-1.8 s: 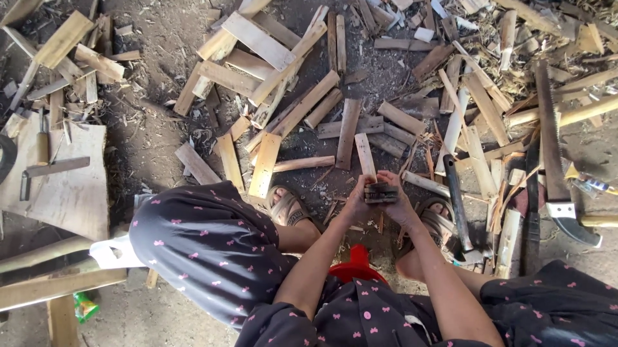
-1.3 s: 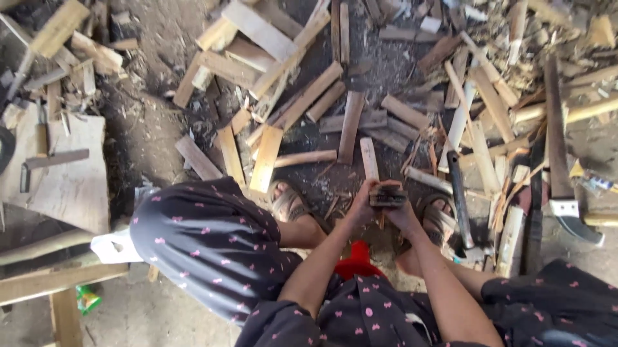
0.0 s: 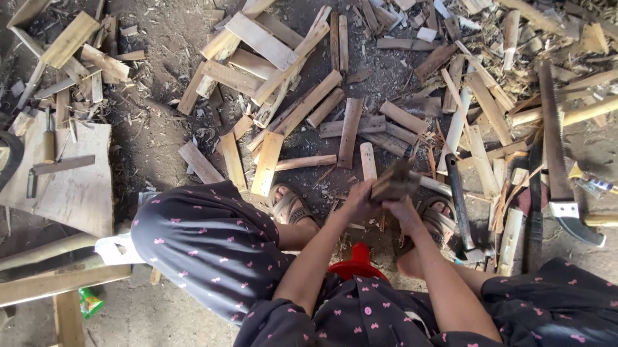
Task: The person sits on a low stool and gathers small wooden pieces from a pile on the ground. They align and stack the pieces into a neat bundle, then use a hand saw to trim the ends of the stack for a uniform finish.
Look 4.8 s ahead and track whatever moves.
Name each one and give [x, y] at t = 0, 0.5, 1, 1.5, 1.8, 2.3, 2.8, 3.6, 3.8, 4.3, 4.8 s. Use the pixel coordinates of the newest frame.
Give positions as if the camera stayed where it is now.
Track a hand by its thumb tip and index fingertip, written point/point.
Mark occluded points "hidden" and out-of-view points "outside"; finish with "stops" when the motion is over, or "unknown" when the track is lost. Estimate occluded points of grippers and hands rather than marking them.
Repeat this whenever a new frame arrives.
bundle of wooden slats: [394, 183] [408, 160] [424, 153] [420, 148] [407, 129] [384, 138] [314, 147] [296, 162] [292, 166] [279, 164] [272, 161]
pale wooden stick: [368, 163] [353, 167] [361, 155] [361, 153] [349, 158] [330, 168] [312, 177] stops
reddish-brown wood piece: [350, 132] [350, 132] [350, 132] [350, 132] [350, 132] [350, 132] [350, 132] [348, 126] [404, 93] [425, 88] [425, 88]
left hand: [387, 207]/[382, 184] [399, 182]/[388, 155] [380, 144]/[397, 144] [348, 136]/[366, 135] [406, 143]/[389, 111] [363, 129]/[369, 145] [298, 110]/[315, 131] [278, 129]/[295, 148] [274, 139]/[290, 154] [253, 134]/[274, 147] [246, 123]/[271, 136]
right hand: [374, 203]/[381, 180] [404, 163]/[403, 156] [447, 151]/[431, 145] [429, 147]/[417, 145] [369, 157]/[394, 142] [350, 166]/[374, 156] [365, 156]/[365, 151] [362, 148]/[357, 144] [401, 121]/[411, 105] [328, 136]/[324, 125] [317, 125]/[315, 124]

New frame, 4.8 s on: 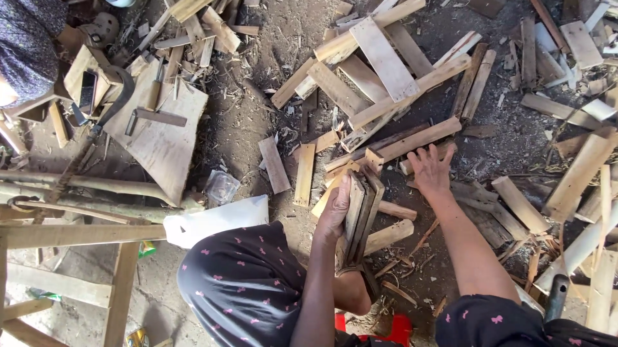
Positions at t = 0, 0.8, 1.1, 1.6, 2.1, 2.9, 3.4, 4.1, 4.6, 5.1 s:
bundle of wooden slats: [358, 214] [406, 232] [442, 224] [462, 229] [462, 207] [451, 205] [442, 202] [438, 199] stops
short round wooden stick: [428, 158] [473, 227] [489, 244] [482, 248] [483, 238] [478, 232] hidden hidden hidden hidden
left hand: [348, 162]/[368, 184] [414, 186]/[427, 198] [495, 216]/[472, 204] [547, 247]/[489, 225] [535, 220]/[484, 210] [521, 214]/[463, 208] [504, 207]/[457, 201] [507, 215]/[470, 196] [498, 217]/[468, 197] [463, 232]/[508, 200]
right hand: [418, 165]/[417, 163] [449, 228]/[473, 214] [461, 235]/[484, 223] [460, 233]/[467, 228] [462, 231]/[477, 222] [460, 218]/[473, 212] [460, 206]/[458, 230] [510, 230]/[489, 220] [508, 216]/[481, 208] [502, 213]/[483, 210]

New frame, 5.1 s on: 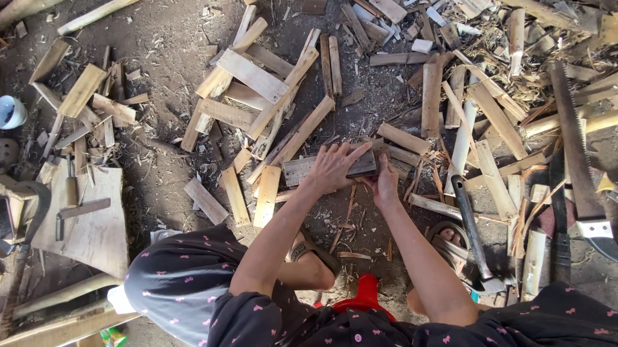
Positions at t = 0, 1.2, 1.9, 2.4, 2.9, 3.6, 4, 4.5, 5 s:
hand saw: [582, 176] [582, 176] [591, 176] [586, 177] [510, 166] [408, 104] [407, 103] [411, 110] [404, 107]
left hand: [358, 181]/[369, 140] [357, 177]/[368, 138] [366, 183]/[369, 139] [363, 184]/[361, 140] [363, 180]/[358, 142] [347, 178]/[347, 142] [346, 181]/[349, 144] [349, 177]/[349, 139] [294, 155]/[287, 123]
right hand: [384, 153]/[374, 159] [406, 160]/[406, 159] [586, 259]/outside [429, 285]/[424, 277] [493, 177]/[510, 187] [389, 156]/[393, 159] stops

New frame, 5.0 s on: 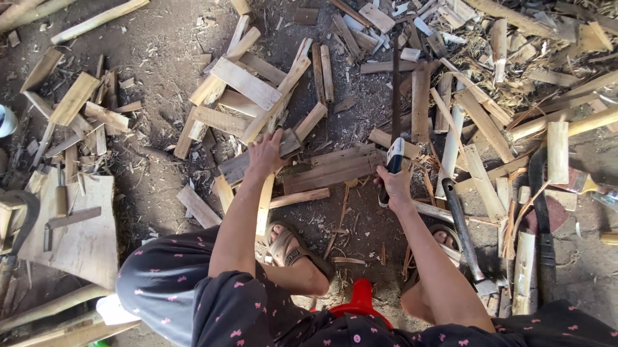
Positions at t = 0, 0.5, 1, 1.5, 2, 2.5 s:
left hand: [288, 161]/[281, 130] [355, 163]/[342, 168] [354, 188]/[349, 162] [352, 180]/[352, 164] [351, 178]/[352, 163] [357, 155]/[353, 163]

